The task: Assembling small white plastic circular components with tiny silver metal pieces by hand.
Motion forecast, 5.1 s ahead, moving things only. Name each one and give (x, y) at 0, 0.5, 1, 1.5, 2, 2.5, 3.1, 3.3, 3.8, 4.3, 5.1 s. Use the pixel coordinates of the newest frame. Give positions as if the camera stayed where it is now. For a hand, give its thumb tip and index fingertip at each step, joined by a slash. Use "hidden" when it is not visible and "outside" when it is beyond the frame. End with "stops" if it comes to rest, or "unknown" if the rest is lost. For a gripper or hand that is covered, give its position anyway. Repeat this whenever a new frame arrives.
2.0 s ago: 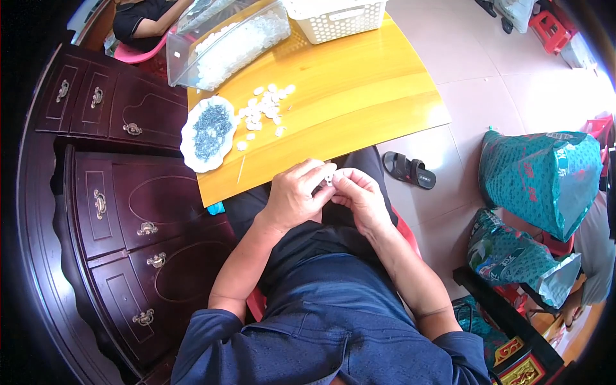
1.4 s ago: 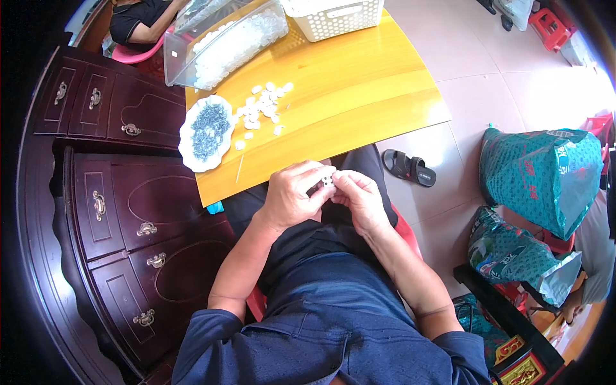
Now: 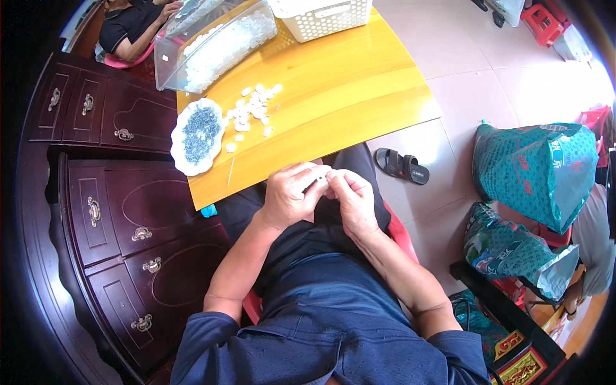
small white plastic base piece: (230, 147) (230, 147) (230, 147) (230, 147) (230, 147) hidden hidden hidden (276, 186) (263, 183) (304, 178)
left hand: (325, 177)/(326, 169) (323, 178)/(328, 166) (298, 105)/(307, 96) (242, 130)/(244, 120) (234, 153)/(228, 144) (238, 145)/(234, 148) (308, 179)/(310, 177) (315, 188)/(313, 188) (286, 182)/(285, 180) (273, 182)/(274, 182) (306, 181)/(307, 175)
right hand: (331, 175)/(323, 182) (333, 170)/(324, 175) (335, 170)/(331, 179) (334, 172)/(329, 181) (333, 174)/(329, 181) (332, 174)/(328, 180) (324, 178)/(312, 188) (328, 178)/(316, 185) (320, 175)/(322, 168) (309, 130)/(310, 123) (321, 173)/(317, 175)

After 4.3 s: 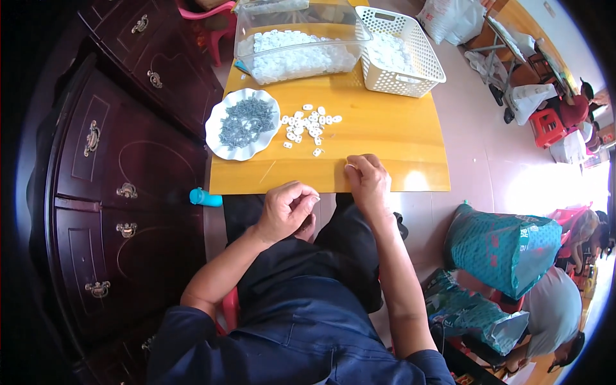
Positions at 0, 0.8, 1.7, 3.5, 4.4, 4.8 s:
small white plastic base piece: (317, 196) (345, 205) (337, 211) stops
left hand: (313, 199)/(313, 199) (340, 207)/(343, 203) (323, 173)/(323, 156) (327, 195)/(324, 164) (333, 185)/(329, 154) (331, 187)/(330, 160)
right hand: (352, 166)/(355, 161) (349, 205)/(344, 206) (340, 212)/(335, 205) (335, 212)/(333, 207) stops

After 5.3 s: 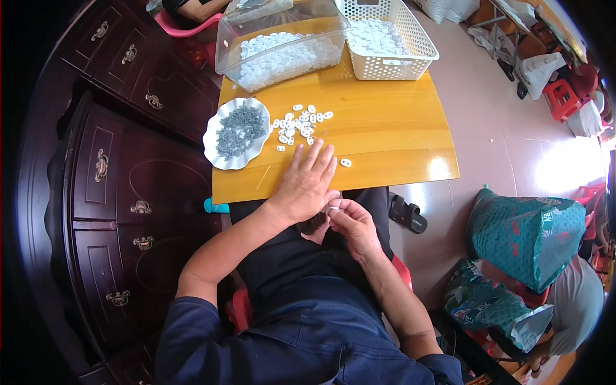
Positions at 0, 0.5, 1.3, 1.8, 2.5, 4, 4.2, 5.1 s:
left hand: (334, 190)/(335, 160) (332, 200)/(337, 184) (311, 160)/(313, 149) (327, 137)/(325, 131) (314, 168)/(313, 170) (323, 201)/(332, 185) (325, 201)/(332, 185) (329, 201)/(340, 181)
right hand: (334, 211)/(333, 205) (337, 208)/(334, 203) (336, 209)/(333, 204) (338, 207)/(335, 203) (343, 202)/(338, 200) (336, 208)/(339, 198) (335, 209)/(338, 199) (340, 206)/(345, 199)

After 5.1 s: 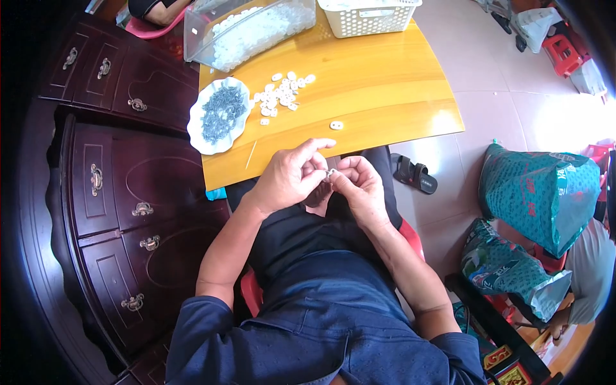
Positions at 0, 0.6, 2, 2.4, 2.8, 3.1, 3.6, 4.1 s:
small white plastic base piece: (332, 172) (339, 164) (336, 167) (336, 167) (351, 156) (345, 159) (339, 166) (338, 166)
white oval two-hole cap: (336, 125) (337, 123) (328, 168) (321, 165) (356, 200) (353, 201) (322, 164) (322, 162)
tiny silver metal pin: (327, 174) (335, 163) hidden hidden hidden hidden hidden hidden
left hand: (321, 170)/(329, 147) (337, 127)/(334, 117) (322, 166)/(328, 162) (319, 164)/(327, 159) (354, 201)/(353, 196) (350, 200)/(353, 192) (323, 168)/(325, 158) (326, 171)/(325, 155)
right hand: (335, 174)/(339, 165) (343, 165)/(340, 160) (339, 168)/(336, 163) (341, 167)/(337, 163) (354, 161)/(352, 156) (353, 162)/(351, 156) (345, 165)/(342, 162) (344, 166)/(340, 162)

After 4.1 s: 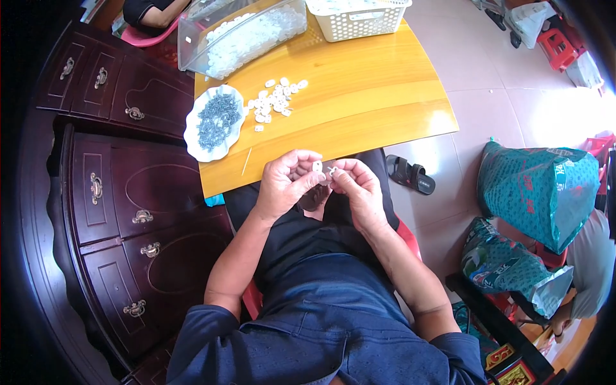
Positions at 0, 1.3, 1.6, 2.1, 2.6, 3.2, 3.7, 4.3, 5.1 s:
small white plastic base piece: (333, 170) (323, 176) (322, 178) (326, 178) (323, 179) (327, 176) (328, 176) hidden hidden
white oval two-hole cap: (317, 167) (320, 176) (321, 177) (326, 177) (323, 179) (327, 176) (328, 176) hidden hidden
left hand: (321, 176)/(320, 160) (320, 183)/(324, 171) (325, 189)/(330, 169) (329, 184)/(331, 166) (329, 186)/(331, 169) (331, 181)/(334, 165) (332, 182)/(335, 164) (330, 170)/(334, 162) (307, 71)/(306, 52)
right hand: (338, 170)/(334, 166) (328, 178)/(324, 176) (329, 176)/(323, 179) (338, 173)/(330, 175) (336, 176)/(327, 179) (338, 173)/(332, 177) (338, 173)/(329, 177) (339, 172)/(330, 173) (334, 173)/(325, 179)

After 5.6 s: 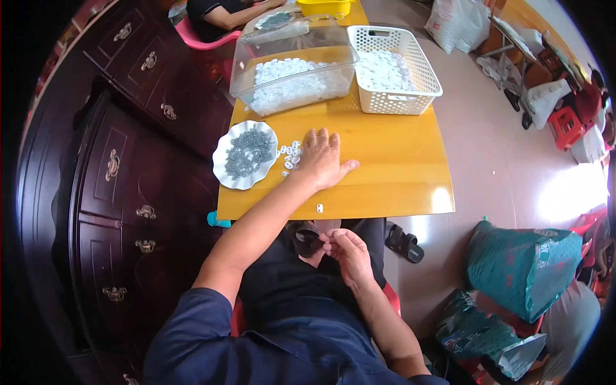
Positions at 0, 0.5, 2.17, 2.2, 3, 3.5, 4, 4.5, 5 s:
small white two-hole base piece: (320, 208) (320, 208) (320, 208) (320, 208) hidden hidden (328, 217) (333, 232) (331, 234)
left hand: (353, 164)/(332, 134) (355, 197)/(349, 164) (319, 192)/(323, 181) (319, 192)/(323, 182) (301, 199)/(296, 199) (304, 211)/(301, 211) (308, 220)/(308, 217) (326, 231)/(329, 224) (325, 231)/(328, 223)
right hand: (338, 232)/(330, 234) (339, 232)/(330, 234) (337, 232)/(331, 233) (336, 231)/(331, 231) (324, 205)/(332, 204) (327, 207)/(336, 206) (330, 219)/(332, 216) (337, 233)/(335, 228) (334, 236)/(334, 232)

